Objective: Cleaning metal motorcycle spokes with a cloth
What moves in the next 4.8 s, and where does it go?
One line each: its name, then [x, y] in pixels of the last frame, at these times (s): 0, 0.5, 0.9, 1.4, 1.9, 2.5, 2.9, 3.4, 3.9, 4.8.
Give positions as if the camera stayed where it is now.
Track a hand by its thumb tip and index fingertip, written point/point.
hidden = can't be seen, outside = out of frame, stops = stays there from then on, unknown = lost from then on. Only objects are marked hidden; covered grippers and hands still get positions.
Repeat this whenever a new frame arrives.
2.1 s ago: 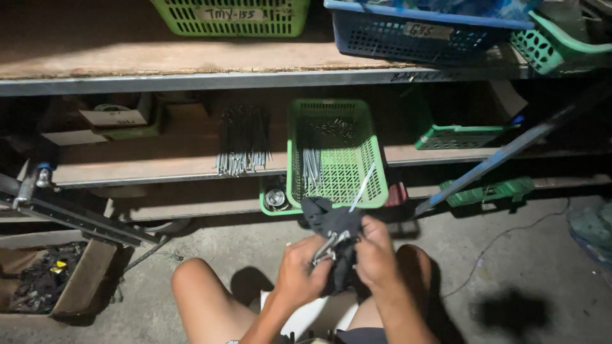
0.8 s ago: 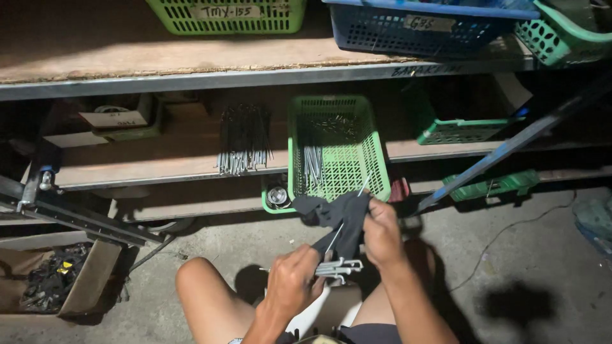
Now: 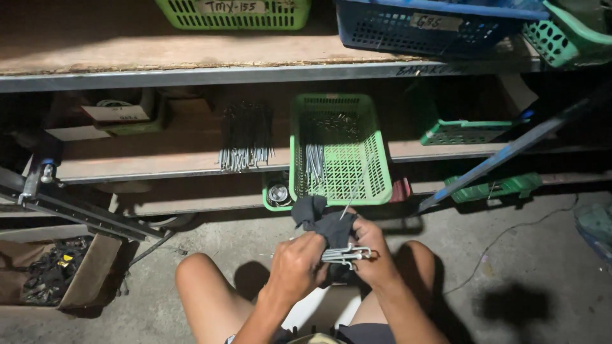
dark gray cloth: [330, 226] [358, 217] [332, 227] [367, 206] [382, 221] [347, 218] [349, 213] [374, 215] [332, 238] [338, 235]
bundle of metal spokes: [337, 255] [293, 252] [300, 245] [290, 243] [306, 144] [315, 216] [314, 228] [283, 219] [303, 207] [313, 218]
single metal spoke: [346, 210] [341, 230] [341, 211] [328, 227] hidden hidden hidden hidden hidden hidden
single metal spoke: hidden hidden hidden hidden hidden hidden [333, 222] [336, 205] [316, 192] [334, 190]
left hand: [323, 260]/[319, 252] [309, 260]/[310, 276] [314, 244]/[311, 259] [307, 250]/[305, 270] [307, 162]/[298, 166] [325, 219]/[323, 237] [325, 226]/[327, 241] [293, 218]/[309, 226] [318, 215]/[320, 209] [322, 235]/[323, 240]
right hand: [338, 237]/[326, 226] [379, 198]/[372, 184] [339, 243]/[329, 229] [396, 196]/[390, 192] [397, 199]/[393, 195] [345, 201]/[346, 211] [348, 197]/[344, 206] [387, 195]/[383, 191] [336, 237]/[328, 236] [342, 233]/[332, 224]

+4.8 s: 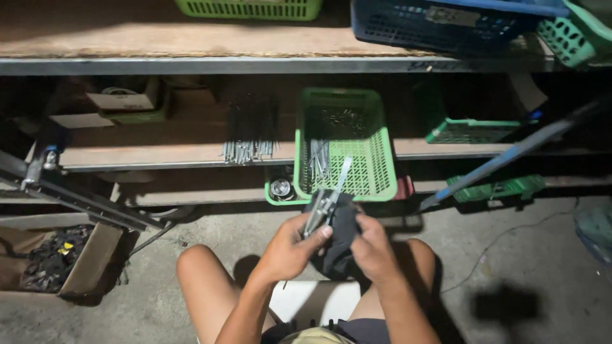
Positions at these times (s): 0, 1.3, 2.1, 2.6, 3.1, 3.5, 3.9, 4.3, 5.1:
dark gray cloth: [340, 234] [355, 208] [340, 220] [374, 198] [338, 223] [366, 212] [323, 229] [352, 220] [334, 234]
bundle of metal spokes: [317, 216] [313, 239] [337, 254] [306, 258] [341, 263] [299, 260] [328, 256] [317, 268] [321, 257]
single metal spoke: [338, 189] [349, 222] [352, 206] [350, 208] [361, 214] [352, 234] [344, 215] [353, 227] [358, 209]
left hand: [325, 233]/[326, 238] [327, 250]/[327, 268] [323, 259]/[328, 243] [305, 264]/[314, 260] [327, 269]/[328, 262] [315, 269]/[315, 280] [316, 261]/[319, 244] [317, 276]/[319, 272] [322, 267]/[320, 268]
right hand: [345, 232]/[335, 223] [375, 192]/[370, 181] [348, 222]/[339, 214] [392, 187]/[381, 172] [352, 233]/[338, 224] [390, 205]/[381, 193] [342, 258]/[330, 253] [371, 218]/[363, 203] [346, 242]/[334, 226]

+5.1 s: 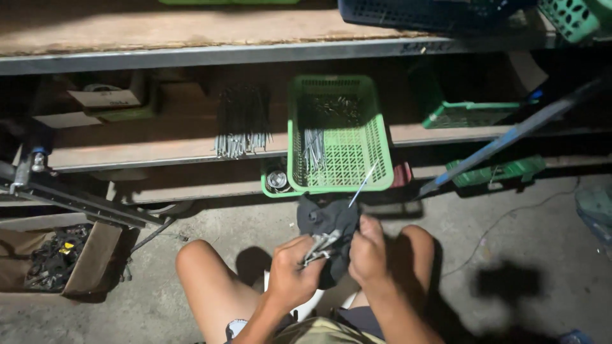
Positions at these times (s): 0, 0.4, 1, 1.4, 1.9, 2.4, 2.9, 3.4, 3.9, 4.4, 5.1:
dark gray cloth: [331, 225] [353, 205] [331, 225] [347, 209] [336, 225] [348, 205] [329, 222] [349, 204] [331, 227] [371, 204] [342, 223]
bundle of metal spokes: [318, 248] [291, 249] [330, 253] [303, 263] [330, 253] [309, 262] [318, 245] [299, 273] [323, 253] [293, 272] [305, 268]
single metal spoke: [354, 199] [344, 223] [352, 200] [347, 225] [354, 208] [349, 219] [350, 201] [342, 225] [354, 203] [340, 213] [344, 225]
left hand: [319, 259]/[317, 260] [311, 254]/[314, 274] [322, 263]/[323, 256] [317, 274]/[322, 270] [325, 261]/[326, 260] [315, 271]/[322, 267] [318, 252]/[316, 254] [299, 279]/[310, 278] [319, 263]/[324, 254] [294, 279]/[306, 274] [307, 275]/[317, 272]
right hand: [344, 232]/[331, 216] [378, 193]/[372, 179] [342, 238]/[329, 222] [378, 190]/[371, 173] [351, 239]/[336, 218] [373, 189]/[365, 178] [338, 235]/[328, 220] [372, 191]/[366, 183] [343, 230]/[334, 215] [398, 193]/[391, 166] [361, 226]/[350, 201]

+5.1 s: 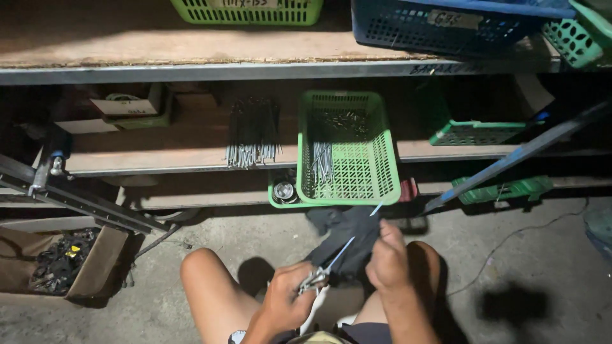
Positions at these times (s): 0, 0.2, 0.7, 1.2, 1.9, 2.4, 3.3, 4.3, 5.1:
dark gray cloth: [349, 237] [362, 231] [375, 245] [353, 240] [330, 277] [332, 275] [342, 263] [342, 253] [336, 248]
bundle of metal spokes: [312, 281] [304, 286] [314, 160] [310, 207] [279, 199] [274, 198] [268, 190] [258, 201] [312, 234]
single metal spoke: hidden hidden hidden hidden hidden [314, 241] [313, 235] [310, 227] [371, 221]
left hand: [313, 289]/[323, 286] [306, 293]/[316, 289] [314, 170]/[308, 178] [318, 209]/[327, 216] [279, 187]/[288, 188] [280, 193]/[287, 190] [280, 204]/[286, 190] [281, 214]/[278, 229] [326, 242]/[325, 258]
right hand: [367, 241]/[358, 216] [392, 220]/[387, 205] [391, 234]/[378, 226] [368, 238]/[363, 232] [336, 267]/[326, 267] [339, 267]/[330, 266] [345, 264]/[341, 258] [354, 254]/[346, 245] [336, 251]/[328, 241]

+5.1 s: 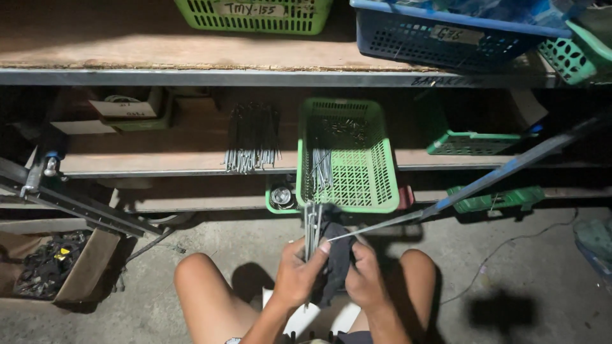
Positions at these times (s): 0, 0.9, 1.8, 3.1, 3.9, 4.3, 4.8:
dark gray cloth: [335, 253] [355, 238] [351, 243] [342, 241] [377, 208] [323, 242] [342, 228]
bundle of metal spokes: [312, 239] [325, 263] [299, 239] [317, 254] [292, 245] [317, 242] [318, 254]
single metal spoke: [371, 227] [363, 232] [344, 211] [340, 224] [341, 214] [302, 203] [344, 229]
left hand: [326, 247]/[324, 263] [329, 280]/[321, 285] [313, 248]/[315, 262] [328, 243]/[331, 253] [315, 254]/[317, 266] [312, 263]/[316, 241] [320, 272]/[320, 265]
right hand: [335, 257]/[327, 246] [369, 236]/[362, 219] [367, 260]/[357, 230] [335, 251]/[327, 245] [403, 197]/[392, 182] [325, 254]/[320, 253] [355, 225]/[348, 212]

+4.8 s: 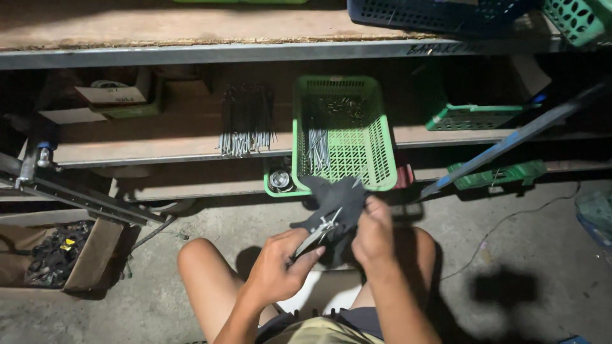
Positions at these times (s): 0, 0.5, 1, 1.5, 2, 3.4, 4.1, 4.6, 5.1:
dark gray cloth: [338, 210] [335, 218] [344, 210] [333, 219] [353, 207] [332, 219] [347, 211] [365, 222] [337, 216]
bundle of metal spokes: [314, 237] [298, 227] [292, 237] [307, 245] [299, 252] [308, 241] [299, 243] [298, 247] [324, 245]
single metal spoke: [339, 210] [345, 193] [340, 211] [340, 207] [340, 219] [335, 203] [341, 220] [359, 224] [356, 202]
left hand: [316, 254]/[316, 247] [313, 220]/[316, 237] [307, 237]/[309, 256] [318, 234]/[315, 259] [310, 242]/[310, 264] [313, 251]/[312, 257] [310, 251]/[309, 271] [323, 262]/[316, 265] [323, 260]/[322, 255]
right hand: [351, 207]/[344, 194] [339, 229]/[329, 220] [365, 199]/[357, 182] [330, 242]/[326, 240] [363, 197]/[357, 184] [340, 226]/[330, 223] [363, 204]/[357, 189] [385, 213]/[376, 196] [350, 228]/[339, 209]

